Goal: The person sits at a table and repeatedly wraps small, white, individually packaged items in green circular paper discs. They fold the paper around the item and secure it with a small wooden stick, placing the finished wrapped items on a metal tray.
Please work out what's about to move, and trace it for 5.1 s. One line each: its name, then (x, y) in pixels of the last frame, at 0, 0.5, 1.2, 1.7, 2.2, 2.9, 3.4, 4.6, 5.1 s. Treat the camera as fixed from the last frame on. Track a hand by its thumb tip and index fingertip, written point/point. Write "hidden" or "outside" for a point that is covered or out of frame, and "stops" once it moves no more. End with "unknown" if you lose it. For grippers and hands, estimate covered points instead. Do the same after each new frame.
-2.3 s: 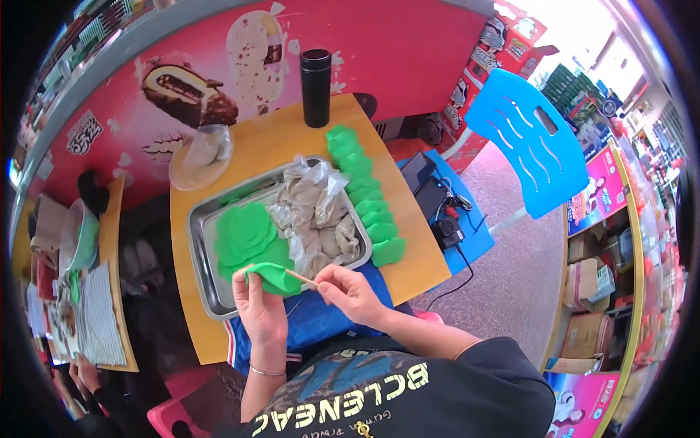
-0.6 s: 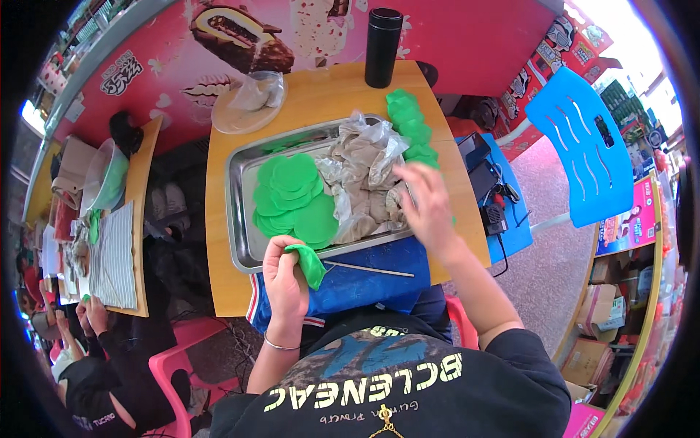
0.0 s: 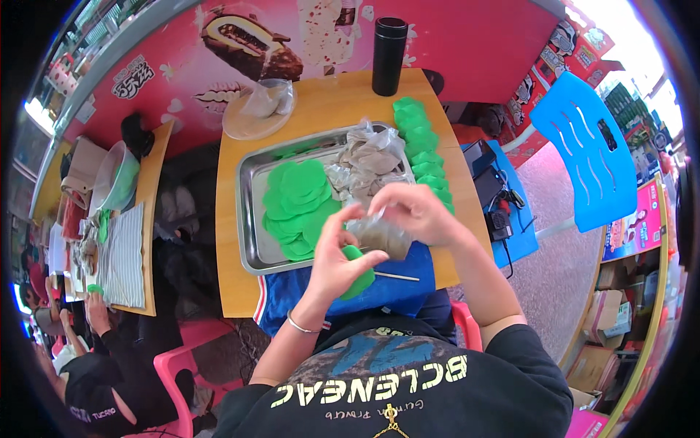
folded green disc wrapper: (357, 274) (366, 286) (338, 287) (370, 280) (363, 285) (345, 251) (349, 232) (354, 252) (349, 249)
beige packet in clear plastic: (380, 233) (356, 230) (388, 218) (382, 219) (381, 230) (387, 222) (406, 211) (374, 233) (371, 244)
left hand: (380, 246)/(362, 214) (363, 244)/(363, 233) (320, 237)/(331, 218) (394, 255)/(369, 205) (358, 231)/(370, 232) (336, 233)/(339, 220) (331, 218)/(332, 217) (354, 242)/(353, 239) (349, 239)/(348, 236)
right hand: (383, 212)/(377, 206) (376, 231)/(368, 225) (379, 181)/(400, 195) (369, 202)/(394, 206) (365, 202)/(386, 212) (386, 224)/(376, 223) (391, 222)/(387, 215) (371, 249)/(373, 235) (367, 249)/(368, 239)

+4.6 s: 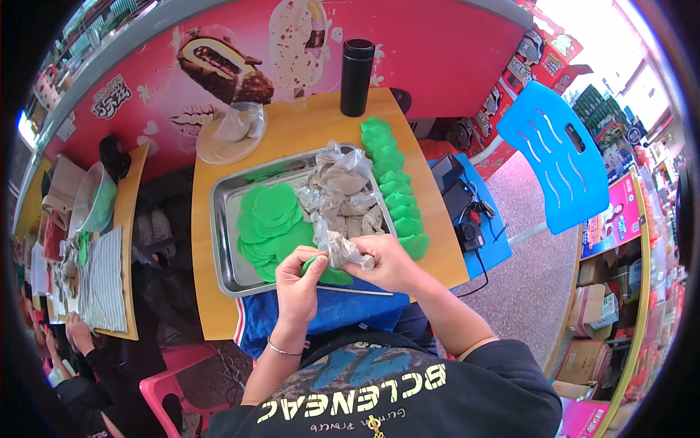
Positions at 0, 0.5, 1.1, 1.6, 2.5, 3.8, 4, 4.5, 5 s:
beige packet in clear plastic: (345, 252) (343, 263) (343, 258) (340, 263) (355, 271) (341, 262) (345, 257) (341, 264) (336, 257)
left hand: (326, 261)/(324, 258) (321, 259)/(320, 256) (317, 260)/(317, 258) (314, 260)/(314, 258) (328, 265)/(325, 249) (311, 260)/(313, 258) (310, 260)/(312, 258) (332, 267)/(329, 269) (311, 259)/(314, 258)
right hand: (343, 268)/(344, 254) (339, 268)/(339, 258) (335, 265)/(333, 257) (332, 264)/(332, 259) (337, 272)/(331, 252) (337, 264)/(339, 254) (337, 261)/(336, 255) (334, 265)/(333, 246) (335, 258)/(328, 239)

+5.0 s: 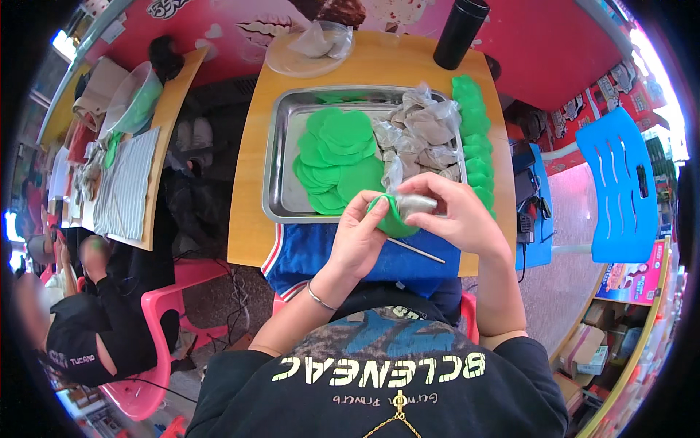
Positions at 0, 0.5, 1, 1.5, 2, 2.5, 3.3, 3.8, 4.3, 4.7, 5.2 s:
folded green disc wrapper: (393, 217) (390, 219) (381, 210) (381, 216) (385, 216) (372, 218) (388, 204) (391, 201) (392, 208) (386, 215) (381, 211)
beige packet in clear plastic: (415, 205) (413, 209) (415, 198) (407, 203) (412, 196) (402, 212) (414, 205) (414, 205) (412, 209) (409, 215) (407, 216)
left hand: (383, 199)/(386, 199) (384, 204)/(387, 203) (393, 209)/(388, 184) (394, 217)/(382, 195) (379, 200)/(383, 200) (386, 204)/(386, 203) (396, 224)/(375, 199) (391, 219)/(388, 211) (389, 227)/(392, 221) (387, 221)/(383, 205) (370, 206)/(375, 205)
right hand: (412, 206)/(410, 183) (409, 210)/(410, 199) (409, 208)/(414, 190) (408, 214)/(404, 204) (409, 204)/(409, 190) (389, 228)/(391, 199) (403, 202)/(412, 191) (405, 202)/(419, 195) (403, 213)/(414, 199) (402, 217)/(417, 210) (400, 222)/(402, 208)

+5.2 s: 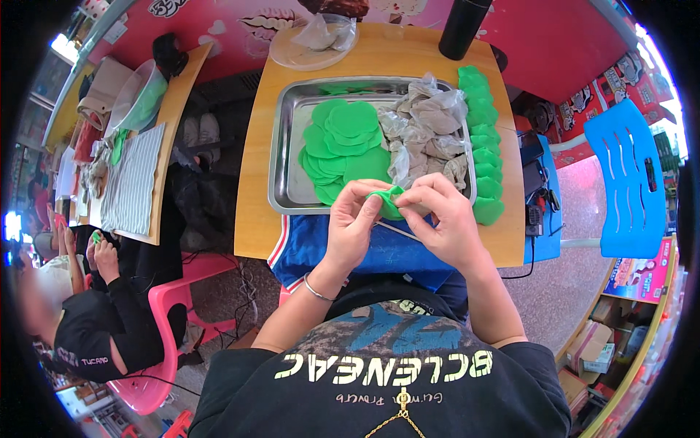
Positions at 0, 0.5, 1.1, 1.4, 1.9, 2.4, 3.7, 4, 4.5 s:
left hand: (376, 198)/(381, 197) (380, 195)/(390, 181) (372, 188)/(382, 183) (373, 188)/(381, 185) (382, 190)/(388, 180) (378, 190)/(378, 176) (376, 200)/(393, 193) (359, 188)/(376, 187) (368, 191)/(372, 186)
right hand: (406, 214)/(408, 199) (408, 222)/(407, 199) (405, 206)/(411, 192) (405, 212)/(411, 203) (397, 223)/(397, 207) (390, 236)/(405, 223) (388, 220)/(389, 209) (391, 224)/(408, 217) (389, 221)/(400, 209)

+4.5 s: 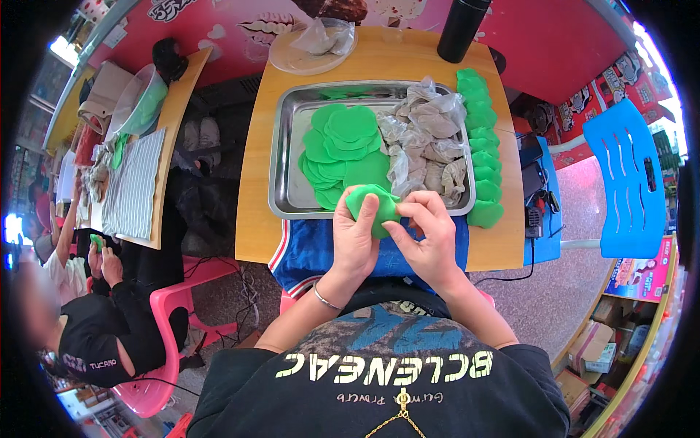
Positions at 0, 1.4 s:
folded green disc wrapper: (374, 208) (413, 218)
left hand: (367, 196)/(372, 191) (411, 221)/(411, 200)
right hand: (388, 225)/(399, 213) (419, 205)/(427, 200)

